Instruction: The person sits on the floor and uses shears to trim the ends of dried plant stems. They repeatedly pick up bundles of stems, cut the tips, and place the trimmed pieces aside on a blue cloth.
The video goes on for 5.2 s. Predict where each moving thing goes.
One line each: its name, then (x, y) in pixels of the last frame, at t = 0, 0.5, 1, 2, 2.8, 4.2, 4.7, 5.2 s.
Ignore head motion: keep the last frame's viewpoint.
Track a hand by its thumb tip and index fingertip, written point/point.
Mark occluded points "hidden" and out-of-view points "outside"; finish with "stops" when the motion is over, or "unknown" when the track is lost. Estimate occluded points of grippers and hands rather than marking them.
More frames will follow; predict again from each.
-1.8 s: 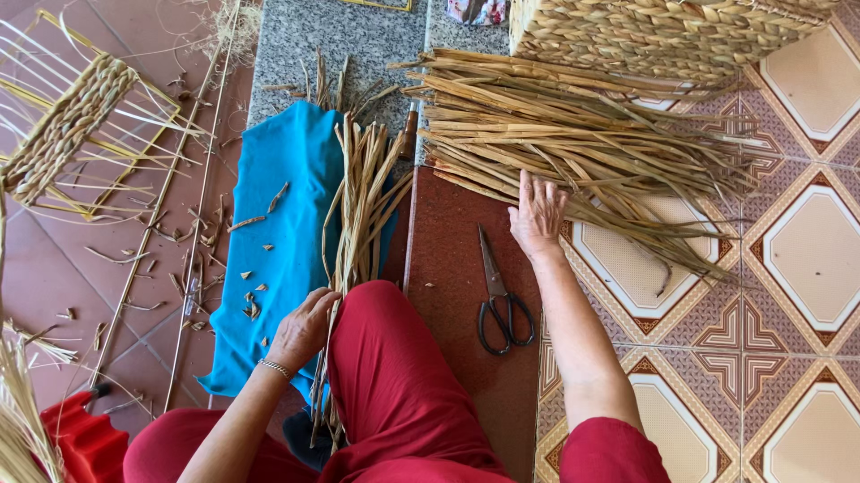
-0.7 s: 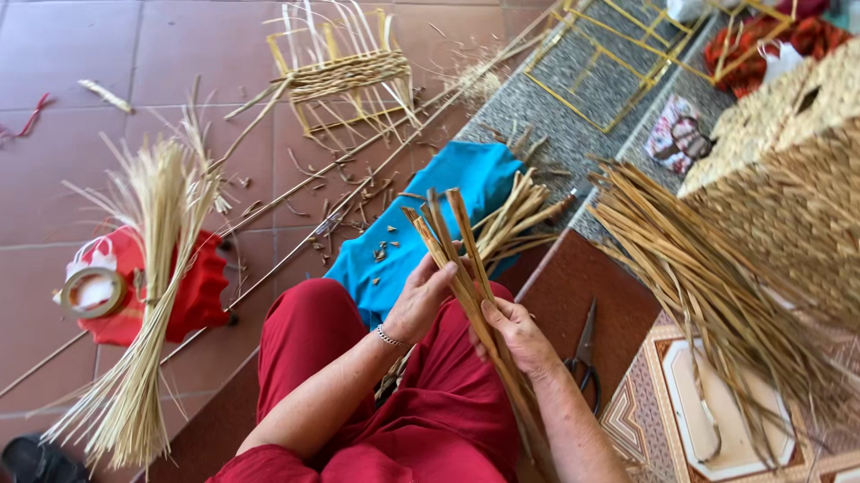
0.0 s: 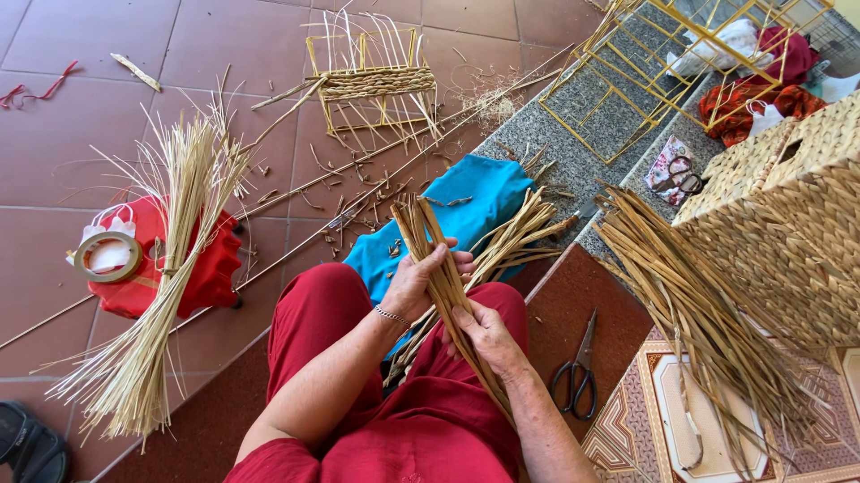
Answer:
black-handled metal shears: (580, 366) (580, 366) (581, 367) (472, 290) (468, 291) (471, 296) (482, 283) (478, 296)
small bunch of dried brown stems: (464, 322) (450, 319) (458, 325) (445, 333) (444, 330) (448, 340) stops
left hand: (442, 243)/(455, 238) (401, 218)/(416, 219) (420, 228)/(424, 224) (441, 259)/(437, 257) (443, 259)/(441, 261) (425, 247)/(429, 236) (443, 255)/(445, 253) (431, 247)/(434, 241)
right hand: (458, 307)/(443, 316) (571, 365)/(574, 364) (576, 384)/(598, 380) (473, 311)/(468, 271) (463, 305)/(459, 285) (481, 315)/(467, 279) (478, 295)/(474, 276) (488, 319)/(468, 284)

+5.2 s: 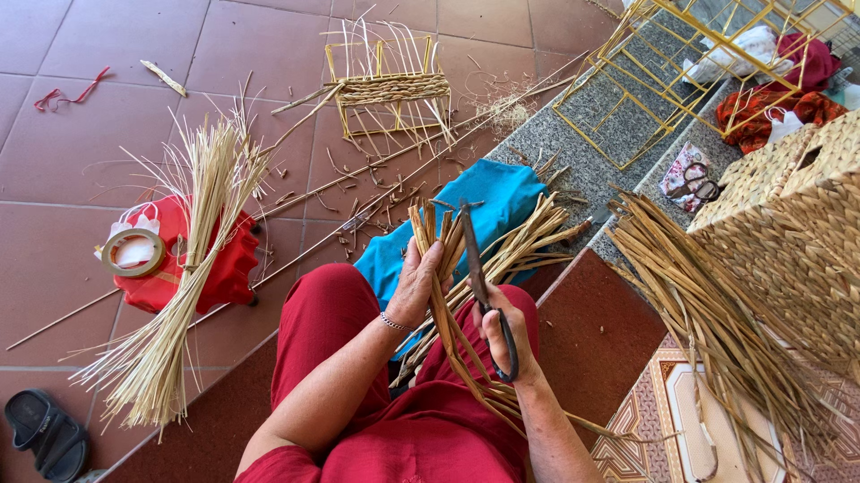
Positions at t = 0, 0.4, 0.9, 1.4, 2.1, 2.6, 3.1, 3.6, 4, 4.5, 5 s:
black-handled metal shears: (481, 293) (478, 297) (482, 285) (493, 293) (480, 298) (478, 294) (503, 289) (483, 299) (488, 293) (486, 285) (483, 283)
left hand: (436, 243)/(439, 239) (432, 244)/(443, 249) (444, 249)/(448, 259) (438, 246)/(445, 256) (443, 247)/(451, 254) (445, 250)/(451, 259) (446, 251)/(449, 257) (449, 251)/(458, 254) (457, 259)/(465, 256) stops
right hand: (490, 314)/(471, 281) (475, 312)/(476, 281) (469, 303)/(483, 275) (495, 309)/(478, 284) (479, 318)/(480, 280) (475, 307)/(470, 291) (522, 309)/(488, 279) (481, 315)/(485, 280) (480, 303)/(481, 284) (489, 303)/(484, 273) (492, 299)/(475, 276)

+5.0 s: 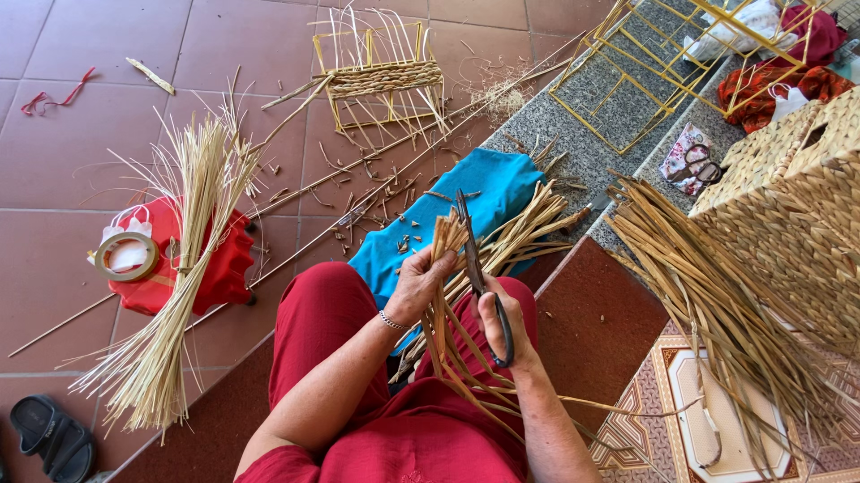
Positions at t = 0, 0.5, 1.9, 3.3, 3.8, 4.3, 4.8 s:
black-handled metal shears: (478, 279) (482, 280) (480, 287) (476, 273) (496, 280) (477, 289) (475, 285)
right hand: (487, 296)/(471, 272) (497, 301)/(480, 263) (490, 305)/(476, 278) (486, 281)/(468, 276) (522, 300)/(481, 268) (467, 311)/(480, 267) (457, 310)/(483, 266)

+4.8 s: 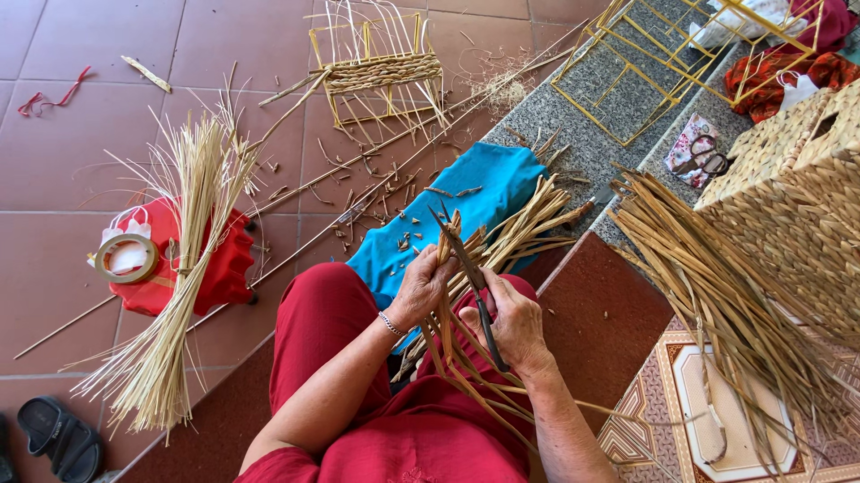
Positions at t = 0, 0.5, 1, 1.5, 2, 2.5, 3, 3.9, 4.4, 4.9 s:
black-handled metal shears: (476, 284) (475, 286) (507, 275) (483, 291) (479, 294) (480, 287) (554, 260) (496, 299) stops
right hand: (457, 310)/(484, 265) (463, 302)/(475, 279) (527, 293)/(496, 260) (473, 315)/(483, 279) (478, 308)/(473, 297) (487, 298)/(470, 290) (578, 264)/(534, 246) (505, 323)/(492, 286) (499, 323)/(490, 291) (498, 318)/(491, 287)

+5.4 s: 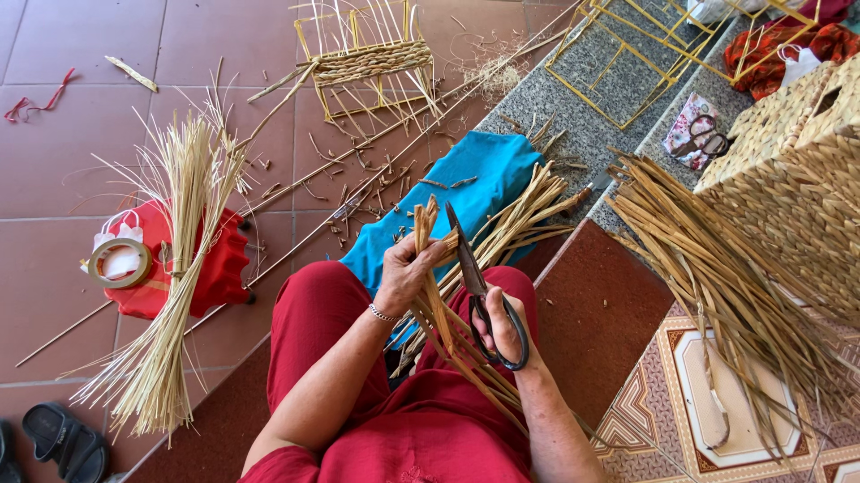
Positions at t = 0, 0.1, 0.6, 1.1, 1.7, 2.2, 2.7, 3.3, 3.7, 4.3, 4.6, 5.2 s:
black-handled metal shears: (477, 287) (478, 286) (483, 296) (553, 268) (584, 304) (591, 307) (591, 307) (591, 307) (591, 307) (588, 311) (593, 310) (488, 251)
small bunch of dried brown stems: (446, 333) (449, 335) (445, 335) (453, 335) (461, 331) (451, 303) (388, 301) (409, 303) (371, 264) (366, 258) (351, 259) (306, 276)
left hand: (441, 247)/(442, 245) (437, 249)/(440, 246) (433, 248)/(438, 242) (429, 247)/(433, 237) (420, 236)/(420, 227) (395, 212)/(387, 211) (204, 262)/(215, 266) (415, 317)/(418, 280) (399, 265)/(396, 261) (384, 256)/(388, 260) (361, 259)/(364, 266) (313, 282)/(318, 276)
right hand: (499, 292)/(466, 283) (503, 296)/(469, 278) (499, 307)/(472, 288) (553, 263)/(544, 240) (577, 320)/(596, 302) (456, 332)/(484, 271) (446, 309)/(461, 309) (430, 289)/(436, 287) (572, 307)/(591, 296) (587, 346)/(608, 328) (578, 324)/(606, 319) (509, 263)/(474, 244)

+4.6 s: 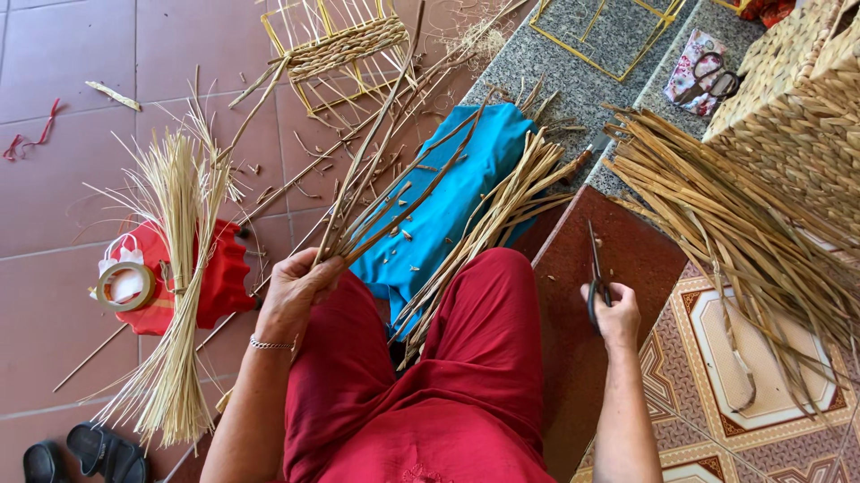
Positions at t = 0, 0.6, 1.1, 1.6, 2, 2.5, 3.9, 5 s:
black-handled metal shears: (597, 279) (463, 238) (427, 233) (426, 242) (427, 241) (439, 242) (445, 235) (420, 270)
small bunch of dried brown stems: (327, 262) (286, 283) (266, 298) (261, 302) (262, 306) (269, 302) (282, 305) (330, 244)
left hand: (336, 260)/(341, 267) (294, 288)/(299, 281) (274, 301)/(279, 295) (271, 304)/(275, 298) (274, 307)/(280, 299) (283, 303)/(287, 300) (296, 304)/(303, 298) (358, 245)/(332, 224)
right hand: (583, 295)/(612, 286) (489, 247)/(456, 228) (435, 245)/(421, 232) (445, 248)/(419, 243) (446, 249)/(423, 234) (458, 255)/(432, 230) (465, 248)/(435, 225) (474, 252)/(399, 274)

